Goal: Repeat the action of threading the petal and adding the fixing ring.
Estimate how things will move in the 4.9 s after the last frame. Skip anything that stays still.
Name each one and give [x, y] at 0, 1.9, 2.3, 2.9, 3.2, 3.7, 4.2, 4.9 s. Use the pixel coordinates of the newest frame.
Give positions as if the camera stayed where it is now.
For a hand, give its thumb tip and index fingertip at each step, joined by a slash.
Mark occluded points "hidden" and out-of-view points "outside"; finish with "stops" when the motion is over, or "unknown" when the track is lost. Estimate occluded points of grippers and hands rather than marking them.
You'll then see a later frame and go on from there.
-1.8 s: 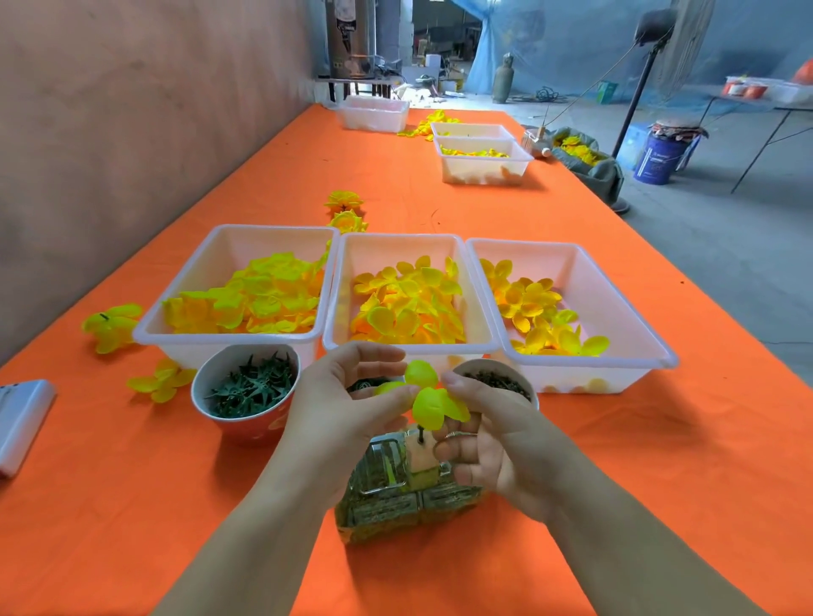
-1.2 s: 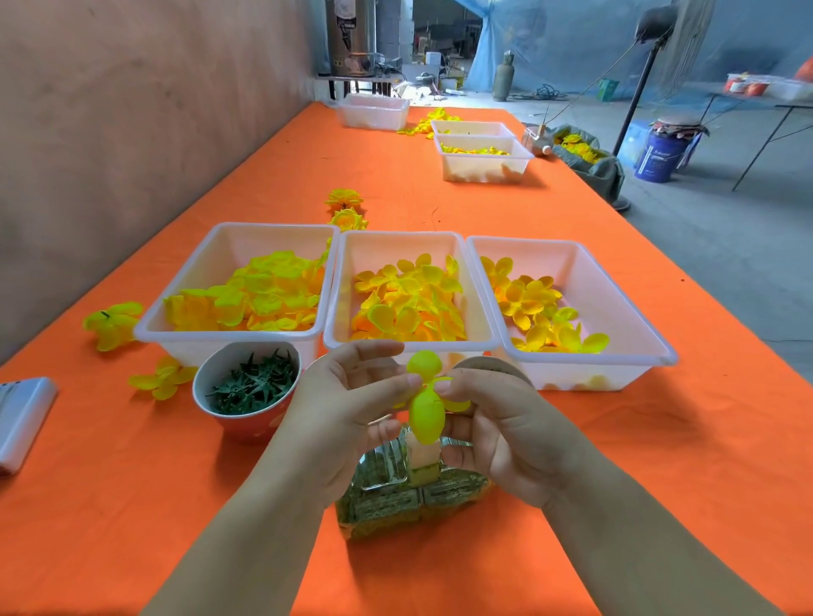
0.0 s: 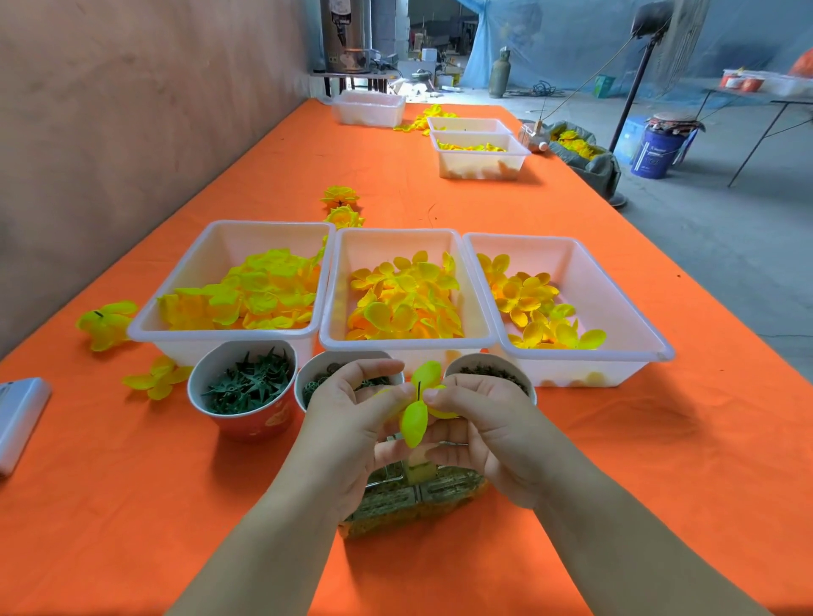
small yellow fabric petal piece: [420, 401] [421, 428] [409, 426] [423, 437] stops
right hand: [420, 392]/[410, 399] [467, 371]/[451, 367] [409, 422]/[420, 424] [445, 380]/[437, 373] [448, 301]/[442, 304] [380, 326]/[373, 323] [350, 371]/[342, 372] [426, 368]/[408, 356]

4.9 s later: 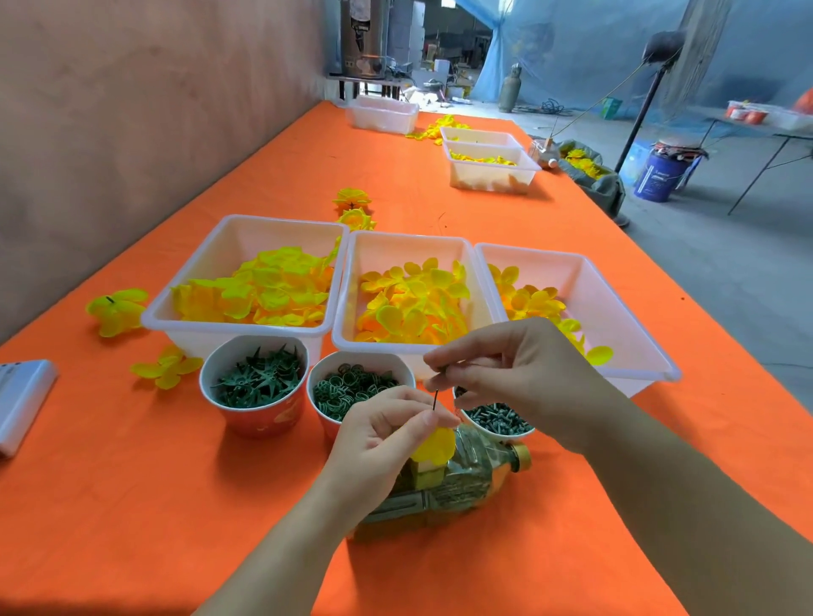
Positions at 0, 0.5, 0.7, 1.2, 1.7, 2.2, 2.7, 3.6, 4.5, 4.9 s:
green plastic fixing ring: [440, 371] [436, 393] [436, 396] [433, 413] hidden hidden hidden [431, 430] stops
rounded yellow fabric petal piece: hidden hidden hidden hidden hidden hidden hidden [435, 319] [435, 379] [435, 391]
left hand: [434, 410]/[457, 419] [429, 411]/[442, 418] [429, 409]/[445, 414] [425, 415]/[446, 412] [430, 417]/[436, 410] [442, 423]/[432, 425] [441, 425]/[431, 428] [417, 293]/[388, 268] [442, 358]/[423, 320] [440, 389]/[423, 346]
right hand: [446, 373]/[429, 360] [429, 402]/[425, 385] [430, 402]/[426, 388] [427, 413]/[431, 404] [424, 427]/[436, 427] [455, 401]/[439, 393] [409, 329]/[409, 325] [453, 325]/[462, 317] [441, 378]/[426, 378] [442, 390]/[420, 388]

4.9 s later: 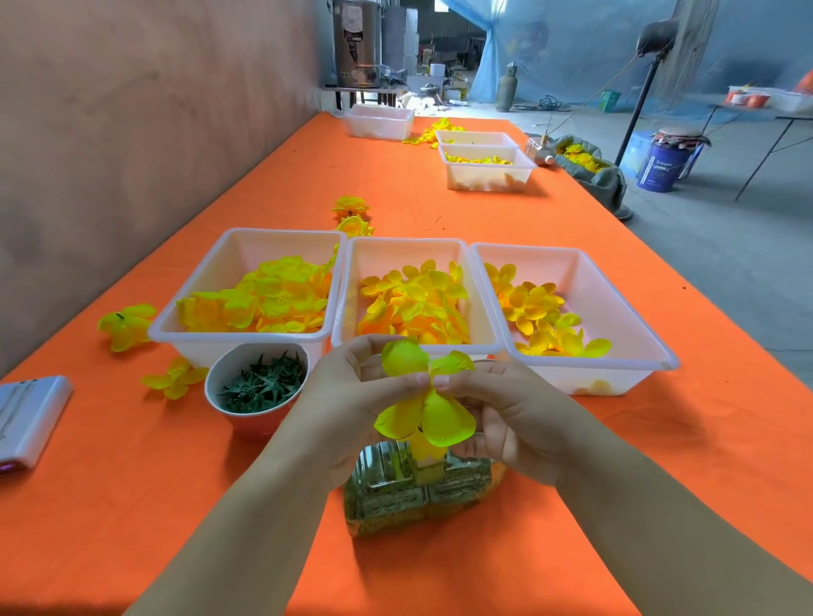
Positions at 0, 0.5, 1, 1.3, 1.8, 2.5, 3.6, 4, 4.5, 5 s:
rounded yellow fabric petal piece: [427, 387] [429, 389] [431, 398] [430, 388] [429, 391] [432, 397] [429, 424] [428, 431] [415, 433] [416, 427]
left hand: [430, 385]/[415, 345] [432, 374]/[420, 346] [457, 402]/[424, 348] [435, 378]/[423, 345] [429, 373]/[423, 348] [430, 407]/[426, 358] [426, 415]/[414, 370] [424, 421]/[416, 381] [419, 418]/[408, 375] [384, 303]/[395, 304]
right hand: [432, 386]/[414, 386] [430, 372]/[417, 378] [437, 387]/[422, 384] [433, 374]/[419, 375] [432, 371]/[418, 378] [441, 395]/[418, 386] [433, 415]/[426, 414] [438, 426]/[443, 401] [420, 420]/[426, 418] [419, 425]/[428, 417]

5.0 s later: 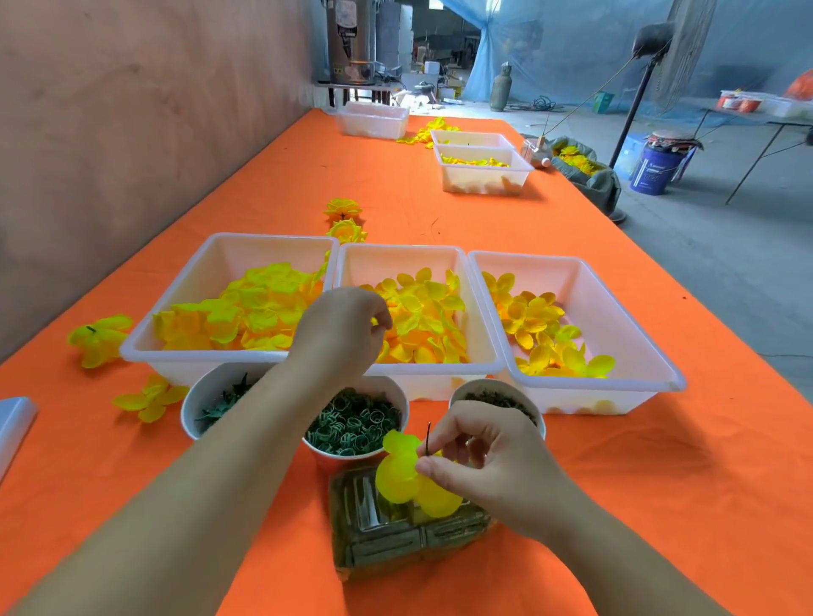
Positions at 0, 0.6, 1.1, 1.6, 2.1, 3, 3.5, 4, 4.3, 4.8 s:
rounded yellow fabric petal piece: [414, 475] [418, 463] [421, 476] [436, 556] stops
rounded yellow fabric petal piece: hidden hidden [366, 266] [438, 359] [429, 423] [427, 429] [428, 426] [429, 437] [426, 440] [427, 453]
left hand: [378, 320]/[390, 321] [391, 300]/[407, 304] [357, 272]/[360, 265] [431, 333]/[435, 332] [427, 395]/[421, 416] [418, 419]/[430, 411] [419, 419]/[433, 416] [424, 424]/[433, 422] [417, 422]/[417, 424] [413, 430]/[393, 443]
right hand: [416, 463]/[426, 455] [418, 459]/[429, 455] [418, 461]/[427, 455] [466, 347]/[445, 345] [431, 410]/[424, 413] [422, 400]/[419, 412] [435, 419]/[413, 418] [429, 422]/[432, 436] [430, 423]/[432, 439] [433, 441]/[426, 453]

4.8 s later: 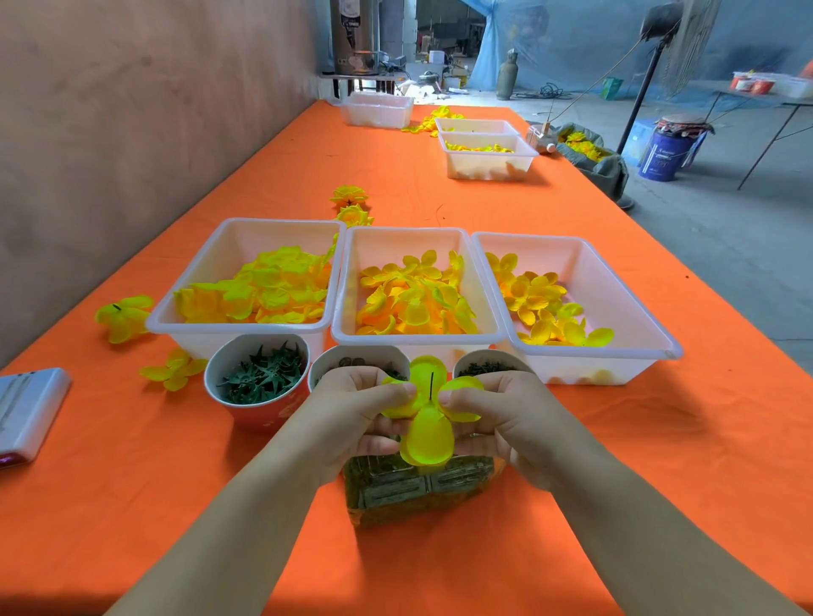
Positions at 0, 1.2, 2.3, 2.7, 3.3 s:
rounded yellow fabric petal piece: [431, 408] [427, 415] [417, 424] stops
left hand: [418, 387]/[399, 398] [398, 399]/[397, 379] [377, 376]/[387, 380] [388, 399]/[383, 374] [405, 404]/[394, 376]
right hand: [436, 397]/[431, 408] [444, 398]/[458, 414] [422, 413]/[430, 408] [426, 418]/[431, 412] [426, 419]/[433, 415]

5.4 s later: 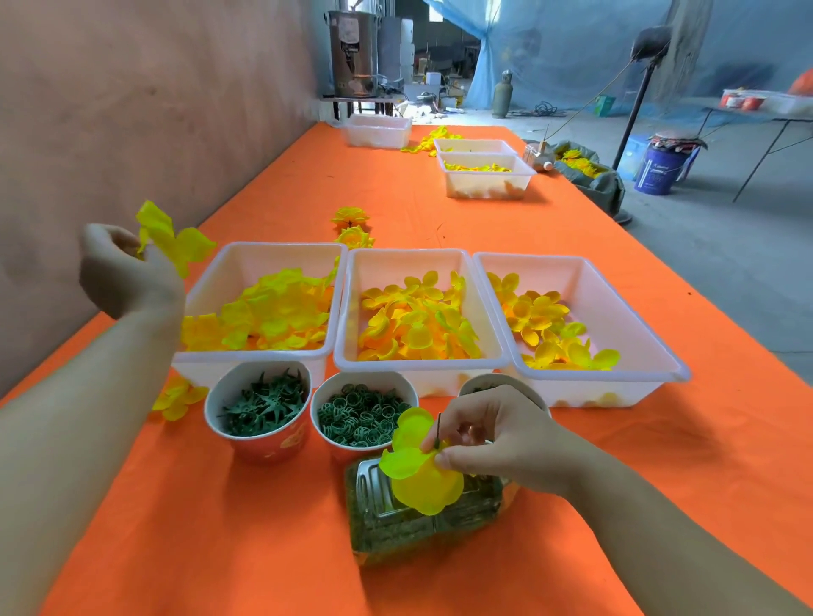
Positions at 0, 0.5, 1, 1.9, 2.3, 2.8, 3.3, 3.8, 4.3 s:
rounded yellow fabric petal piece: [420, 462] [423, 464] [421, 479] [426, 483] [423, 483] [412, 487] [406, 480] hidden hidden
large pointed yellow fabric petal piece: hidden hidden [439, 416] [452, 416] [442, 429] [443, 445] [441, 448] [441, 450] [441, 458]
right hand: [437, 460]/[449, 463] [431, 460]/[432, 459] [427, 451]/[429, 447] [439, 453]/[449, 454] [442, 457]/[435, 442] [442, 462]/[439, 451] [443, 465]/[426, 427] [440, 463]/[430, 449] [486, 437]/[452, 395]

